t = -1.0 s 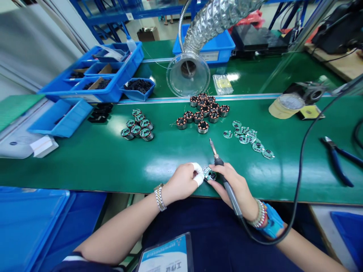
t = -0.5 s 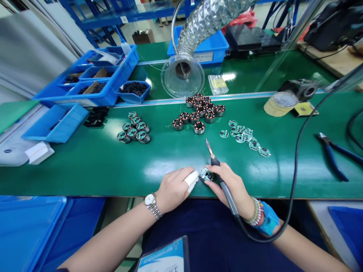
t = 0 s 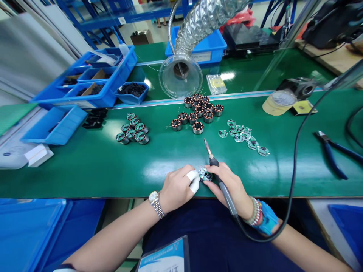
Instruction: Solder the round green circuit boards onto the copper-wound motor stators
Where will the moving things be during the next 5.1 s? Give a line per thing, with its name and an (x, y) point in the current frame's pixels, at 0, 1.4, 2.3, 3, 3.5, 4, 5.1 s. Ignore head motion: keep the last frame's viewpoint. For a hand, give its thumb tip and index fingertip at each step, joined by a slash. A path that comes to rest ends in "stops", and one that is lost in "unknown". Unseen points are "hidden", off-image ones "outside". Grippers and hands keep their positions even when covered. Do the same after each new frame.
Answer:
left hand: (197, 179)/(198, 179) (196, 173)/(201, 167) (196, 173)/(199, 175) (200, 173)/(198, 182) (199, 177)/(198, 177) (199, 179)/(201, 179) (204, 173)/(204, 175)

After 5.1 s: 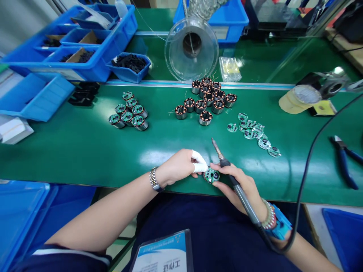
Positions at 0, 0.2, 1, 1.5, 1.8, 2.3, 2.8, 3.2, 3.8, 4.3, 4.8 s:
soldering iron: (235, 184) (235, 184) (236, 183) (249, 174) (248, 151) (215, 132) (228, 176) (222, 175) (222, 177) (252, 173) (272, 172)
stator with green circuit board: (212, 175) (211, 175) (212, 175) (212, 175) (165, 137) (150, 124) stops
copper-wound stator: (205, 118) (205, 118) (205, 118) (205, 118) (205, 118) (205, 129) (209, 175) (208, 174) (209, 175) (206, 173) (206, 173)
round green circuit board: (274, 152) (274, 152) (274, 152) (274, 152) (274, 152) (274, 152) (274, 152) (274, 152) (274, 152) (274, 152) (257, 165)
left hand: (209, 169)/(208, 171) (210, 169)/(208, 171) (198, 166)/(203, 165) (215, 185)/(219, 160) (171, 142)/(163, 120) (178, 155)/(180, 144) (201, 180)/(212, 179) (201, 178)/(199, 178) (204, 182)/(202, 178) (192, 183)/(189, 168) (190, 180)/(187, 165)
right hand: (216, 183)/(217, 170) (216, 183)/(217, 170) (217, 183)/(218, 171) (226, 174)/(235, 159) (229, 152)/(232, 137) (213, 134)/(202, 124) (221, 182)/(211, 165) (213, 183)/(205, 168) (210, 184)/(207, 169) (236, 171)/(239, 156) (255, 169)/(261, 156)

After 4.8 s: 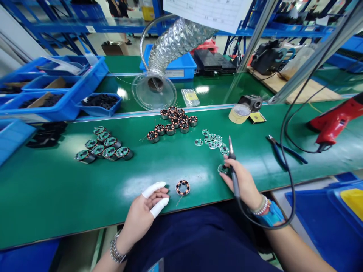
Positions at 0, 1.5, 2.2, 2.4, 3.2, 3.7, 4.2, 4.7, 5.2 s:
soldering iron: (234, 172) (197, 189) (198, 189) (199, 187) (194, 186) (216, 196) (218, 200) (216, 200) (216, 191)
round green circuit board: (223, 169) (181, 188) (182, 188) (182, 188) (181, 189) (185, 188) stops
left hand: (168, 198)/(165, 185) (167, 208)/(172, 201) (174, 198)/(175, 195) (180, 190)/(180, 192) (179, 186)/(179, 189) stops
right hand: (222, 173)/(223, 161) (187, 195)/(180, 185) (187, 196)/(181, 184) (188, 190)/(182, 182) (186, 187)/(176, 185) (200, 192)/(192, 180) (204, 195)/(192, 192) (202, 197)/(190, 193) (205, 190)/(196, 178)

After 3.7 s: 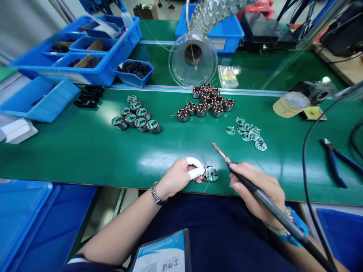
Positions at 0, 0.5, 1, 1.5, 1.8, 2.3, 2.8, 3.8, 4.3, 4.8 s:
soldering iron: (258, 193) (262, 198) (261, 198) (259, 188) (230, 185) (226, 178) (227, 178) (245, 192) (257, 208) (258, 209)
left hand: (207, 172)/(204, 173) (205, 172)/(204, 173) (205, 172)/(204, 173) (205, 172)/(204, 173) (205, 172)/(204, 173) (199, 170)/(201, 169) (204, 176)/(203, 175) stops
right hand: (233, 184)/(229, 169) (240, 188)/(228, 182) (237, 189)/(226, 182) (238, 182)/(234, 167) (214, 182)/(212, 167) (211, 179)/(207, 166) (211, 178)/(207, 165) (227, 185)/(221, 172) (236, 196)/(222, 190) (237, 196)/(223, 190)

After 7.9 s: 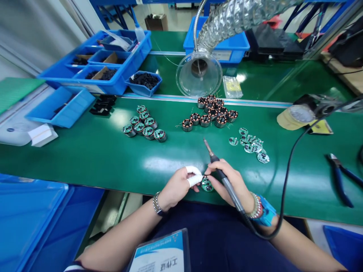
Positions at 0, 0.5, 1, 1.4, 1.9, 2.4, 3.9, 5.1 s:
soldering iron: (225, 181) (265, 196) (258, 195) (262, 193) (340, 149) (268, 173) (230, 187) (229, 188)
copper-wound stator: (208, 184) (209, 183) (209, 183) (208, 183) (208, 182) (213, 179) stops
round green circuit board: (208, 184) (209, 184) (209, 185) (208, 185) (209, 182) (213, 179) stops
left hand: (205, 178)/(203, 180) (206, 178)/(202, 179) (205, 179)/(203, 179) (204, 179)/(202, 180) (205, 177)/(202, 180) (210, 178)/(205, 178) (201, 184)/(207, 179) (203, 183)/(205, 179)
right hand: (211, 177)/(209, 169) (244, 190)/(233, 182) (238, 189)/(227, 185) (243, 190)/(231, 183) (318, 138)/(314, 130) (243, 166)/(247, 158) (217, 184)/(214, 174) (215, 183)/(214, 174)

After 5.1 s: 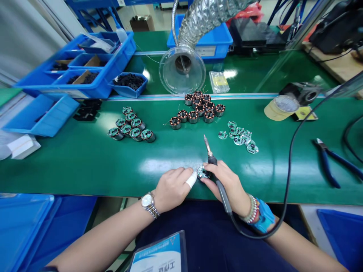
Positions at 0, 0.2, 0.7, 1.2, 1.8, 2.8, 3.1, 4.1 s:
left hand: (193, 180)/(195, 175) (192, 180)/(193, 179) (194, 178)/(196, 182) (197, 190)/(203, 178) (196, 175)/(199, 168) (195, 173)/(194, 178) (192, 176)/(194, 173) (194, 174)/(194, 181)

